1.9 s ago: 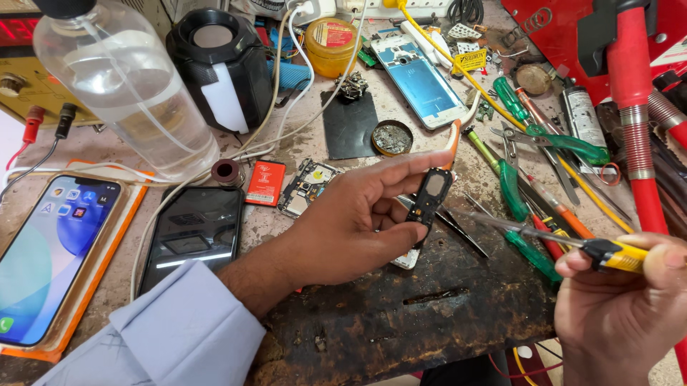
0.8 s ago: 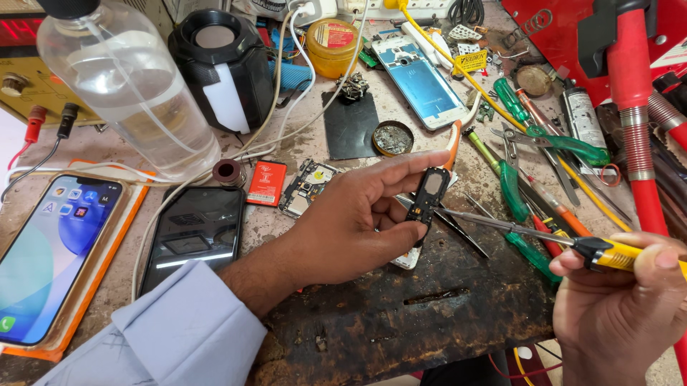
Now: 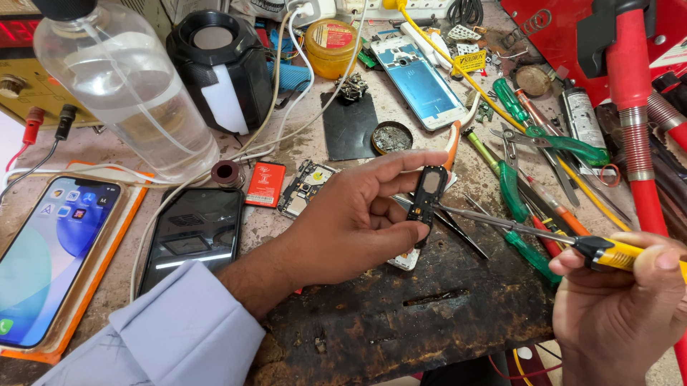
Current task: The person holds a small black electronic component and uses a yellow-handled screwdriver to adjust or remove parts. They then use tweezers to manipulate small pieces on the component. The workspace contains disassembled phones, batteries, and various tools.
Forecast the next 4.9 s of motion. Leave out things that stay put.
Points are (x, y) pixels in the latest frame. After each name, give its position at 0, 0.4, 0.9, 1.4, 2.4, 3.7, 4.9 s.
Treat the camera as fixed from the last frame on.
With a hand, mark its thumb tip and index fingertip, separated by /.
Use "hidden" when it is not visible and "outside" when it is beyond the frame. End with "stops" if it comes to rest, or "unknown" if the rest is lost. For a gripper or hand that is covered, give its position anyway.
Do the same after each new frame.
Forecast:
small black phone speaker module: (427, 194) (426, 193) (427, 195) (427, 194) (425, 193) (424, 196) (414, 187)
yellow-handled soldering iron: (609, 253) (611, 254) (609, 255) (606, 256) (602, 256) (602, 256) outside
left hand: (421, 235)/(444, 159) (422, 233)/(443, 157) (421, 235)/(445, 158) (419, 235)/(443, 156) (414, 230)/(439, 152) (414, 231)/(439, 153) (414, 226)/(430, 156)
right hand: (665, 272)/(616, 264) (664, 272)/(616, 266) (666, 272)/(617, 264) (661, 269)/(615, 265) (658, 272)/(616, 266) (658, 274)/(619, 266) outside

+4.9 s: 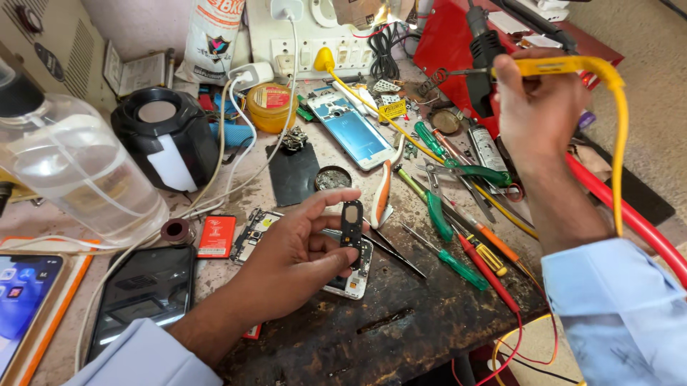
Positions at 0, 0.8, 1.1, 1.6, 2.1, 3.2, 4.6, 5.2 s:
small black phone speaker module: (351, 225) (356, 224) (357, 224) (357, 224) (347, 222) (354, 224) (355, 218) (387, 194)
yellow-handled soldering iron: (507, 69) (467, 89) stops
small metal blade piece: (386, 213) hidden hidden hidden (386, 209) (365, 226) hidden hidden
left hand: (354, 259)/(362, 197) (357, 253)/(364, 195) (356, 252)/(363, 192) (359, 255)/(365, 196) (350, 250)/(353, 195) (355, 252)/(357, 189) (356, 245)/(357, 182) (402, 233)/(399, 159)
right hand: (502, 60)/(511, 61) (379, 226)/(386, 200) (382, 228)/(391, 217) (392, 221)/(401, 213) (387, 221)/(381, 202) (375, 236)/(372, 226) (370, 229)/(364, 215) (403, 198)/(399, 185)

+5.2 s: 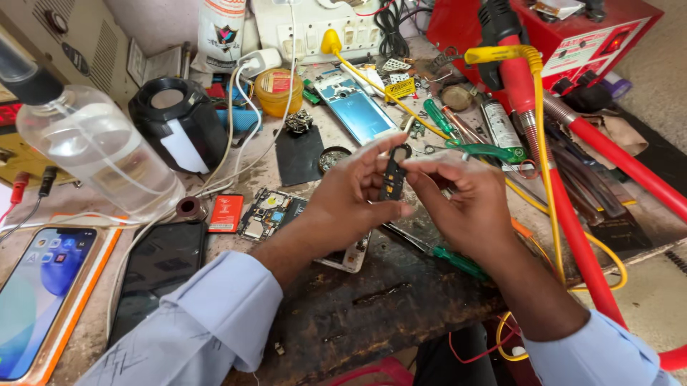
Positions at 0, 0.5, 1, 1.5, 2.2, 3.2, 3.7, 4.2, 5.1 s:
right hand: (412, 177)/(406, 164) (414, 177)/(410, 169) (420, 181)/(416, 168) (424, 176)/(418, 165) (420, 180)/(416, 175) (417, 189)/(410, 181) (422, 184)/(415, 177) (420, 183)/(414, 175) (439, 172)/(437, 162)

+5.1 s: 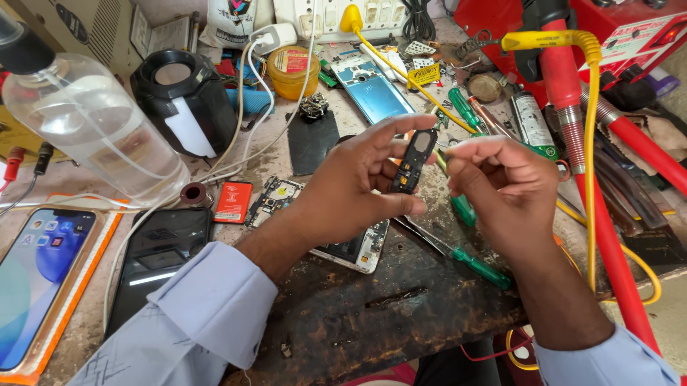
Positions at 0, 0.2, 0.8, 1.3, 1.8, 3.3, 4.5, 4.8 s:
small black phone speaker module: (413, 162) (416, 160) (422, 168) (422, 169) (417, 173) (423, 166) (434, 167) (441, 169)
small metal blade piece: (441, 158) (445, 158) hidden hidden hidden (435, 172) (449, 163) (447, 185)
left hand: (422, 213)/(434, 121) (423, 212)/(435, 120) (431, 221)/(438, 126) (428, 221)/(441, 131) (421, 222)/(433, 133) (423, 212)/(445, 124) (440, 218)/(446, 128) (440, 221)/(450, 132)
right hand: (456, 167)/(455, 156) (453, 171)/(461, 155) (447, 169)/(448, 161) (443, 178)/(443, 170) (437, 179)/(435, 174) (444, 184)/(450, 168) (454, 180)/(460, 162) (452, 183)/(459, 177)

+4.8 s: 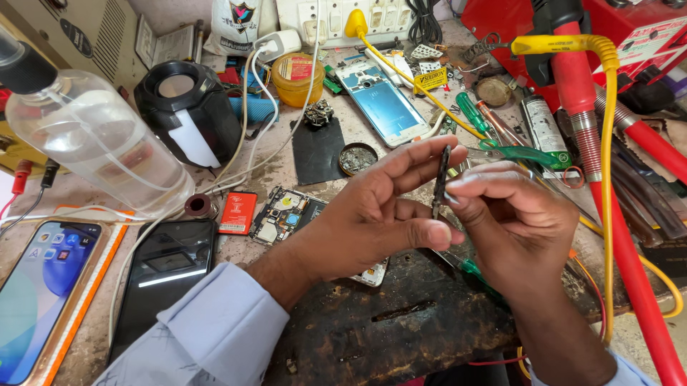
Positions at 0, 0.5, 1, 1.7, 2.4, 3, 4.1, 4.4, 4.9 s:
small black phone speaker module: (441, 181) (441, 176) (435, 193) (435, 195) (434, 197) (431, 195) (433, 182) (433, 185) (433, 189)
small metal blade piece: (448, 196) (444, 173) (434, 179) (438, 186) (438, 189) (437, 192) (447, 174) (437, 181) (436, 185)
left hand: (440, 235)/(450, 143) (432, 218)/(447, 144) (434, 246)/(450, 149) (433, 243)/(453, 154) (434, 243)/(454, 157) (432, 242)/(453, 152) (433, 232)/(446, 137) (431, 234)/(447, 137) (433, 242)/(453, 144)
right hand: (453, 195)/(460, 188) (458, 189)/(463, 167) (452, 194)/(453, 177) (452, 199)/(455, 180) (455, 201)/(455, 185) (452, 200)/(453, 188) (463, 191)/(459, 175) stops

